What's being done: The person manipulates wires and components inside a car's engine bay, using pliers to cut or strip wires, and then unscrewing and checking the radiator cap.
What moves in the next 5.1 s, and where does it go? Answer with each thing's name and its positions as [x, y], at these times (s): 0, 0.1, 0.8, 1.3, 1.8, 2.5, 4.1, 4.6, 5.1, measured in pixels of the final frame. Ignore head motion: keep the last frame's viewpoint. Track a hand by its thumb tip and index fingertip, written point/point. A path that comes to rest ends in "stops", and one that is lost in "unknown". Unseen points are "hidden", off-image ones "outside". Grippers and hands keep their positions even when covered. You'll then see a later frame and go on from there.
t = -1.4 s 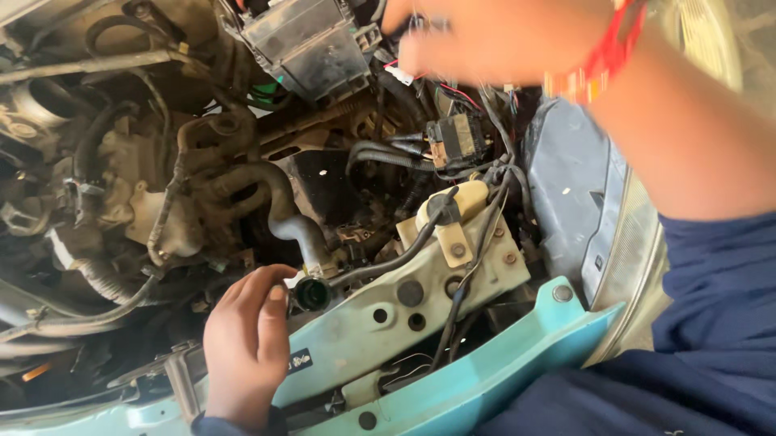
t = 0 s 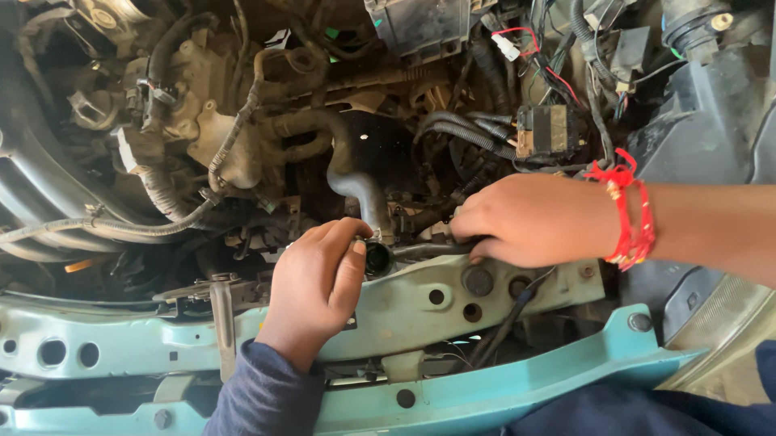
silver radiator cap with orange label: hidden hidden hidden hidden hidden [371, 270] [414, 255] [427, 267] [400, 270]
left hand: [358, 249]/[364, 235] [358, 251]/[363, 237] [359, 253]/[365, 239] [360, 257]/[362, 249] [352, 259]/[358, 250] [407, 286]/[363, 246] [439, 281]/[406, 250] [446, 276]/[416, 257] [408, 297]/[383, 275]
right hand: [483, 264]/[464, 243] [501, 252]/[484, 232] [550, 232]/[535, 201] [549, 235]/[530, 207] [542, 238]/[523, 208] [543, 238]/[528, 208] unknown

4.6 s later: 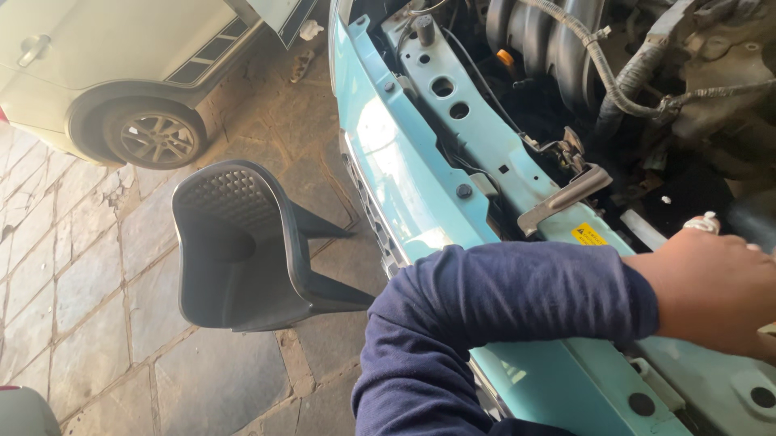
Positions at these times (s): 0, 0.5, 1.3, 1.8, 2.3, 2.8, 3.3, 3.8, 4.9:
silver radiator cap with orange label: [770, 328] outside outside hidden hidden hidden hidden outside outside
left hand: outside/[769, 310] [751, 323]/[759, 283] [755, 282]/outside outside outside outside outside outside outside

